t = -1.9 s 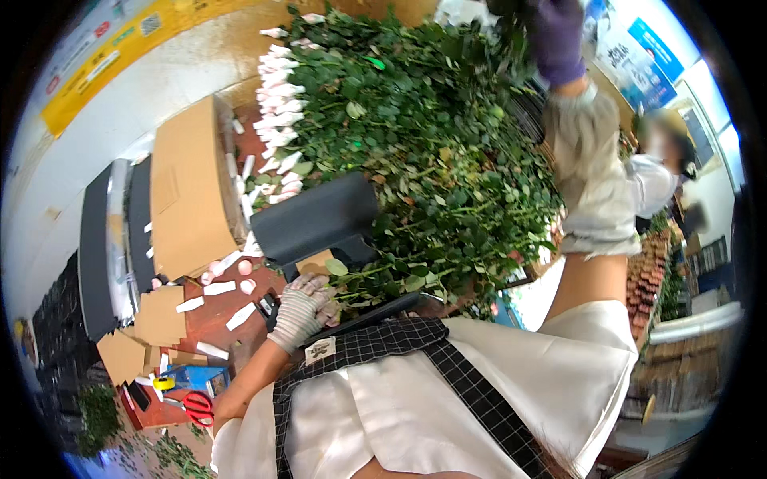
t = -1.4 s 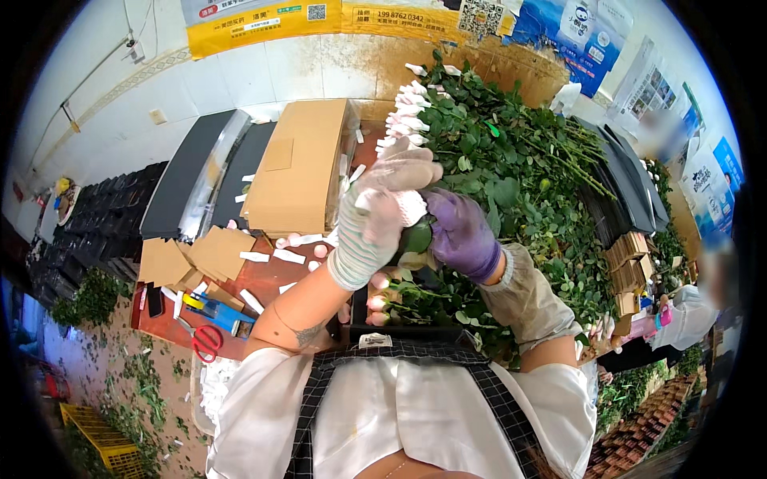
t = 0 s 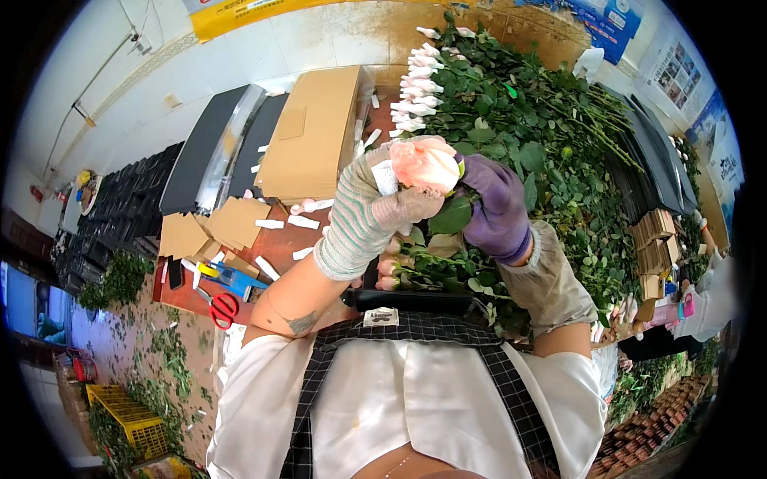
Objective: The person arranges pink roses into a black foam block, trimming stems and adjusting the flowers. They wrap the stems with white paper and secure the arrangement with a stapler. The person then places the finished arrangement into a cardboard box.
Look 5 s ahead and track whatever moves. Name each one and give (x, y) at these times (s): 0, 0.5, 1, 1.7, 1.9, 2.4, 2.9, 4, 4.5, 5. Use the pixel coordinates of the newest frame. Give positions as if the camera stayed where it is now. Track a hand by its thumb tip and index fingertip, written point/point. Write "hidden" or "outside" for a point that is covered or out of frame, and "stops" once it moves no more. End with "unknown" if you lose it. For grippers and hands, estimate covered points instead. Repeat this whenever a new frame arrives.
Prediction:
pink rose with a wide bloom: (425, 165) (569, 136) (435, 152) (384, 238) (383, 235) (380, 222) (389, 231) (390, 242) hidden hidden
white mesh bud sleeve: (385, 177) (354, 208) (340, 223) stops
left hand: (440, 197)/(441, 151) (376, 215)/(370, 191) (396, 281)/(404, 262) (395, 280)/(397, 265) (395, 278)/(397, 264) (391, 279)/(392, 260) (393, 282)/(395, 258) (394, 276)/(398, 247) (399, 288)/(402, 266) (389, 285)/(398, 272)
right hand: (449, 194)/(445, 164) (580, 171)/(566, 119) (476, 182)/(456, 163) (419, 252)/(402, 237) (422, 252)/(402, 233) (412, 249)/(405, 240) (428, 249)/(410, 234) (424, 268)/(411, 249) (437, 175)/(432, 171) (499, 70)/(499, 56)

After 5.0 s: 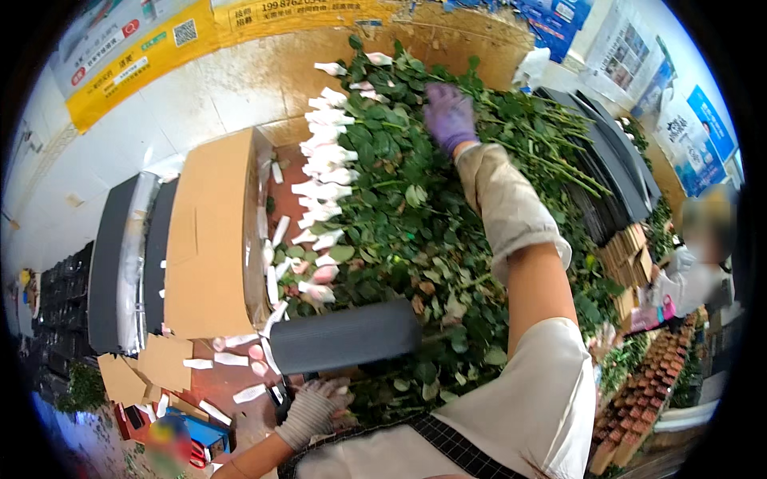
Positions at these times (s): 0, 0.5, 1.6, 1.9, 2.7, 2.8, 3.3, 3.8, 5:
pink rose with a wide bloom: hidden hidden hidden (334, 405) (334, 405) (334, 405) hidden hidden (332, 388)
pink rose with a narrow bloom: (379, 59) (380, 73) (323, 454) (324, 434) outside hidden (343, 435) (334, 370) (331, 369)
white mesh bud sleeve: (378, 59) (378, 72) (321, 412) (193, 392) (260, 397) (198, 349) (242, 414) stops
left hand: (345, 413)/(351, 398) (344, 418)/(351, 404) (234, 433)/(316, 368) (127, 439)/(161, 373) (328, 447)/(288, 396) (243, 389)/(218, 356) (354, 402)/(351, 379) (358, 416)/(354, 394) (329, 408)/(322, 398)
right hand: (434, 107)/(432, 88) (448, 93)/(447, 91) (372, 398)/(357, 368) (376, 390)/(369, 370) (496, 451)/(501, 407) (595, 424)/(613, 380) (422, 396)/(381, 404) (372, 366)/(347, 357) (357, 392)/(369, 380)

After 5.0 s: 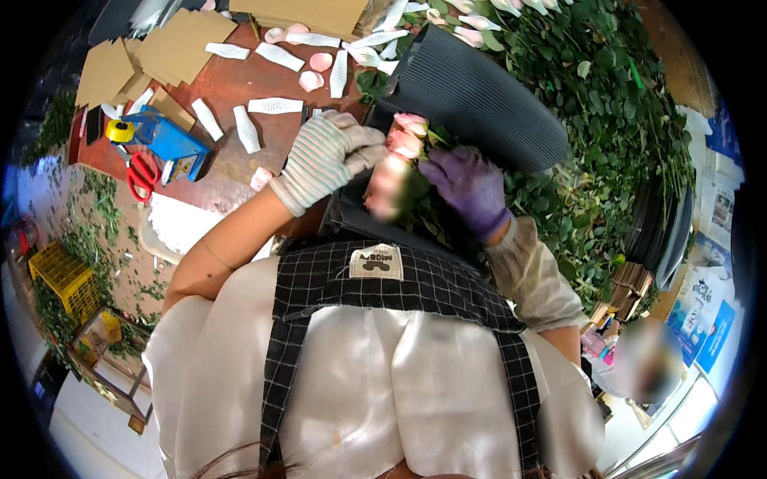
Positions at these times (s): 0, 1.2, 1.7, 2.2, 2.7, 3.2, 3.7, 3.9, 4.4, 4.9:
black corrugated wrapping sheet: (470, 105) (492, 88) (446, 228) (484, 99) (484, 99) (484, 99) (484, 99) (484, 99) (484, 99) (454, 219)
left hand: (380, 166)/(377, 150) (467, 42)/(462, 12) (402, 174)/(435, 167) (383, 183)/(398, 176) (391, 193)/(398, 181) (373, 182)/(374, 168) (384, 193)/(392, 178) (391, 187)/(402, 168) (390, 154)/(396, 137) (380, 166)/(417, 141)
right hand: (420, 169)/(437, 166) (572, 231)/(578, 201) (659, 268)/(642, 213) (425, 222)/(421, 212) (397, 218)/(405, 216) (425, 167)/(438, 158) (427, 178)/(426, 170) (421, 175)/(429, 170) (430, 163)/(444, 167) (649, 280)/(623, 227)

